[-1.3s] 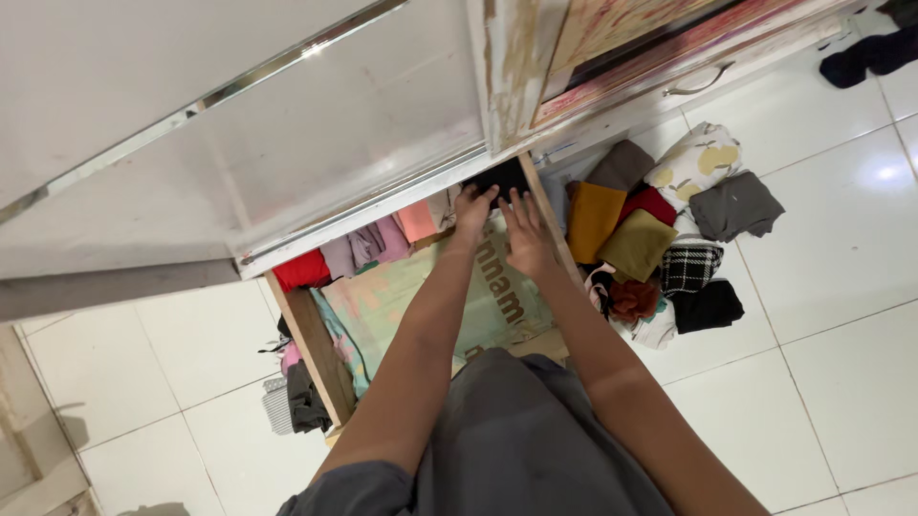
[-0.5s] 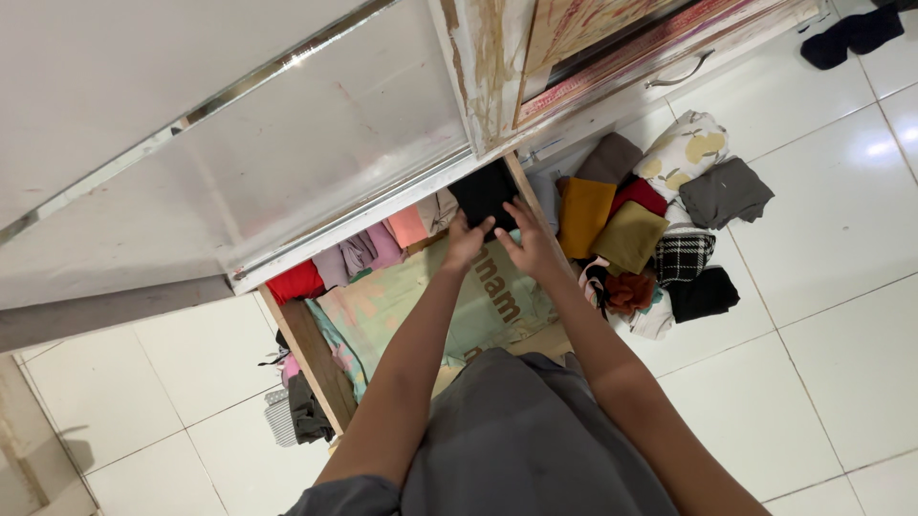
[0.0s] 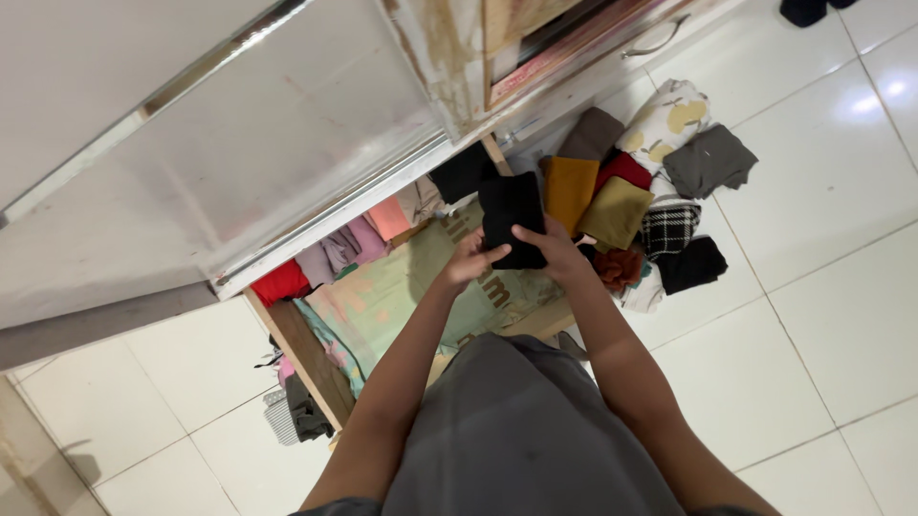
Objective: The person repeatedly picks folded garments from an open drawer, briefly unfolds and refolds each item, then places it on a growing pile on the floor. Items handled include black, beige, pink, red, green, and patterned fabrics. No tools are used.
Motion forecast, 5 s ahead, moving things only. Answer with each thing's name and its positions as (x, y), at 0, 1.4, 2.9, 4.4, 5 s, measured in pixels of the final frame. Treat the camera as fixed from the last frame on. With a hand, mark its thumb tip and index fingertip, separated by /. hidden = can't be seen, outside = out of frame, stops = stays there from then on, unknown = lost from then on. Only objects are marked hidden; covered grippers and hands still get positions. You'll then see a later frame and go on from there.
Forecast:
folded black garment: (512, 221) (610, 220) (610, 232) stops
folded charcoal-black garment: (462, 175) (462, 175) (462, 175) (483, 246) (494, 281)
left hand: (507, 248)/(508, 227) (526, 262)/(521, 243) (437, 218)/(436, 209) (478, 270)/(471, 251) (491, 302)/(476, 257)
right hand: (516, 227)/(512, 213) (609, 239)/(624, 219) (469, 229)/(453, 196) (507, 248)/(501, 234) (512, 263)/(512, 243)

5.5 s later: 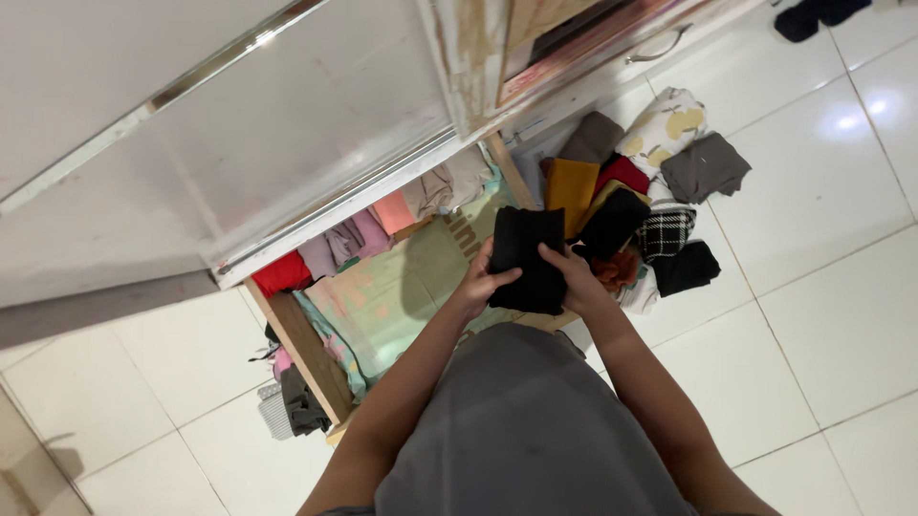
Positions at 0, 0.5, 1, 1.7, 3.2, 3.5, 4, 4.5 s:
folded charcoal-black garment: (528, 259) (614, 230) (658, 255) (636, 267) (651, 267) stops
folded beige garment: (427, 192) (427, 192) (427, 192) (427, 192) (427, 192) (427, 192) (433, 187) (436, 224)
left hand: (520, 271)/(509, 232) (551, 266)/(548, 227) (571, 264)/(573, 244) (562, 266)/(564, 248) (463, 276)/(461, 260) (440, 279)/(438, 265) (415, 289)/(414, 276) (422, 262)/(421, 253)
right hand: (544, 246)/(538, 236) (640, 231)/(641, 219) (678, 262)/(680, 253) (655, 264)/(671, 265) (511, 199)/(515, 178) (449, 197)/(459, 171) (411, 189)/(441, 160) (451, 233)/(450, 229)

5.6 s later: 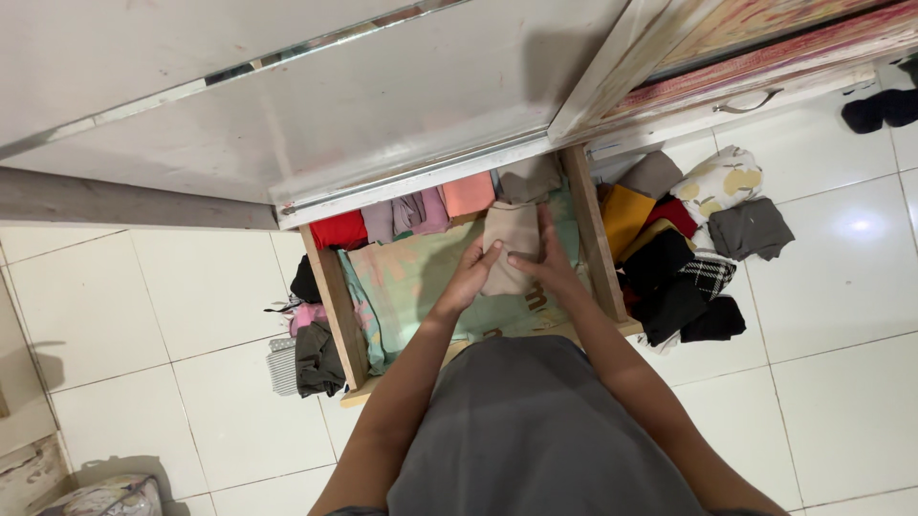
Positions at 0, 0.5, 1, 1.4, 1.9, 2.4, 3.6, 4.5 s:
folded beige garment: (511, 248) (521, 255) (533, 248) (548, 250) (610, 250) (627, 227) (643, 210) (625, 237)
left hand: (499, 242)/(507, 229) (518, 247)/(482, 204) (534, 244)/(536, 245) (556, 237)/(552, 224) (579, 237)/(569, 223) (551, 243)/(546, 233) (518, 247)/(515, 236) (446, 315)/(443, 303)
right hand: (513, 262)/(542, 209) (524, 252)/(520, 235) (543, 253)/(584, 198) (557, 262)/(559, 233) (625, 258)/(630, 234) (642, 226)/(656, 214) (631, 225)/(664, 200) (501, 286)/(502, 264)

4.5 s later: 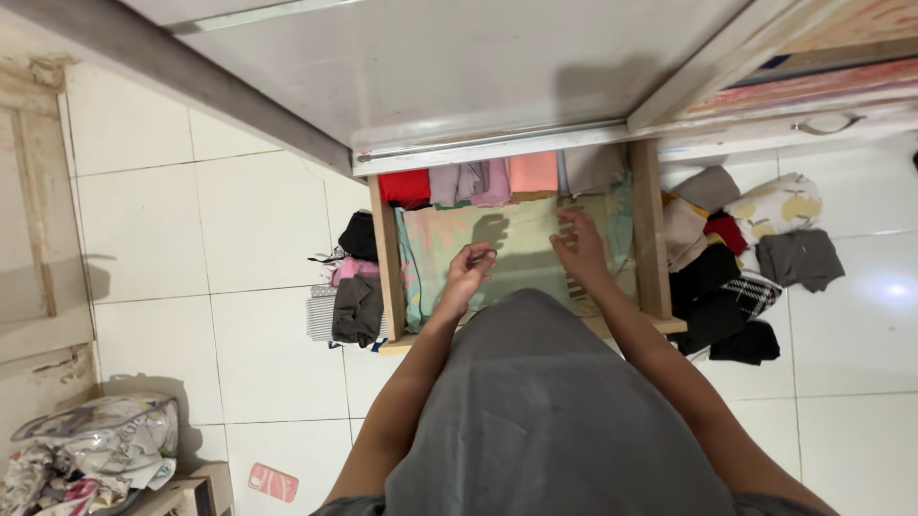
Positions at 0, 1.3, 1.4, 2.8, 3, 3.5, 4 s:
pale lilac garment: (453, 183) (451, 172) (453, 172) (485, 201) (493, 207) (516, 211) (522, 213)
left hand: (492, 256)/(489, 247) (465, 228)/(473, 206) (467, 228)/(474, 204) (486, 203)/(486, 193) (494, 206)/(486, 190) (497, 232)/(500, 193) (500, 217)/(495, 205)
right hand: (553, 237)/(558, 215) (444, 174)/(455, 156) (449, 177)/(465, 159) (492, 214)/(507, 197) (498, 220)/(513, 184) (523, 237)/(532, 173) (536, 236)/(543, 174)

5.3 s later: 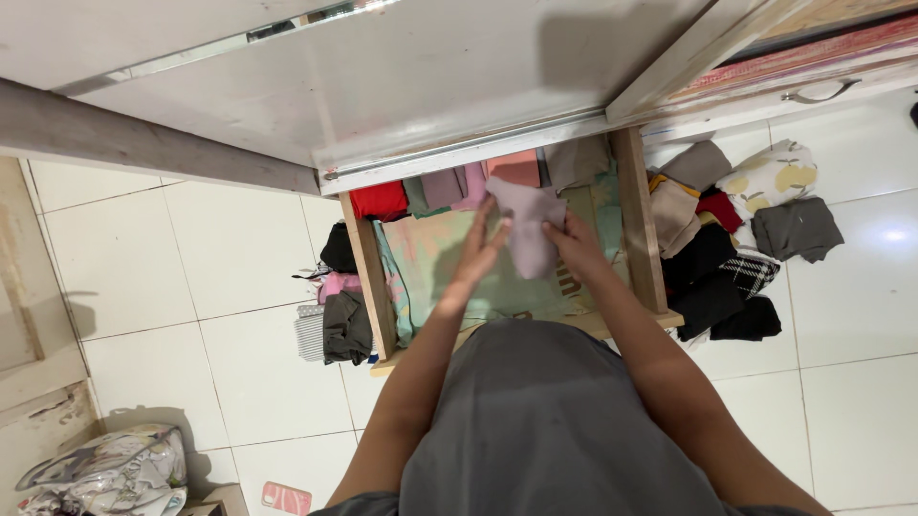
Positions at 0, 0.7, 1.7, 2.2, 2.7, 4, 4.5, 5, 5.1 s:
pale lilac garment: (528, 225) (550, 206) (718, 240) (702, 275) (702, 256) (697, 279) stops
left hand: (511, 219)/(493, 191) (558, 239)/(548, 215) (641, 260)/(633, 226) (643, 266)/(642, 245) (638, 262)/(634, 233) (487, 259)/(480, 239) (425, 292)/(421, 277) (406, 314)/(402, 301) (404, 317)/(401, 305)
right hand: (544, 225)/(540, 212) (565, 207)/(582, 174) (721, 254)/(728, 242) (704, 280)/(712, 274) (703, 260)/(736, 262) (565, 205)/(577, 179) (468, 239)/(471, 216) (433, 210)/(445, 190) (428, 210)/(440, 196)

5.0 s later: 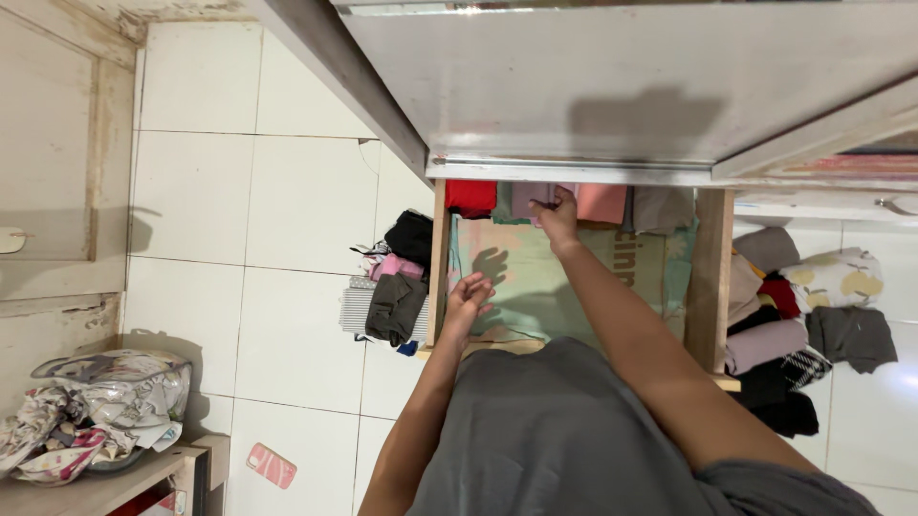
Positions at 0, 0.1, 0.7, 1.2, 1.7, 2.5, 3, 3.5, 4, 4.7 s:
folded mauve garment: (529, 198) (533, 199) (536, 218) (543, 255) (563, 262) (566, 258) (589, 260) (615, 262) (630, 251) (641, 250)
left hand: (485, 286)/(481, 274) (483, 289)/(479, 277) (499, 274)/(497, 266) (531, 250)/(534, 246) (547, 250)/(555, 238) (556, 237)/(579, 241) (586, 239)/(598, 231) (601, 225)/(628, 237) (627, 240)/(629, 230) (625, 216)/(648, 219)
right hand: (532, 203)/(548, 189) (527, 202)/(539, 193) (538, 232)/(542, 220) (553, 283)/(550, 264) (595, 256)/(601, 239) (569, 262)/(570, 249) (593, 264)/(599, 244) (626, 265)/(622, 244) (650, 253)/(645, 240) (653, 251)/(647, 240)

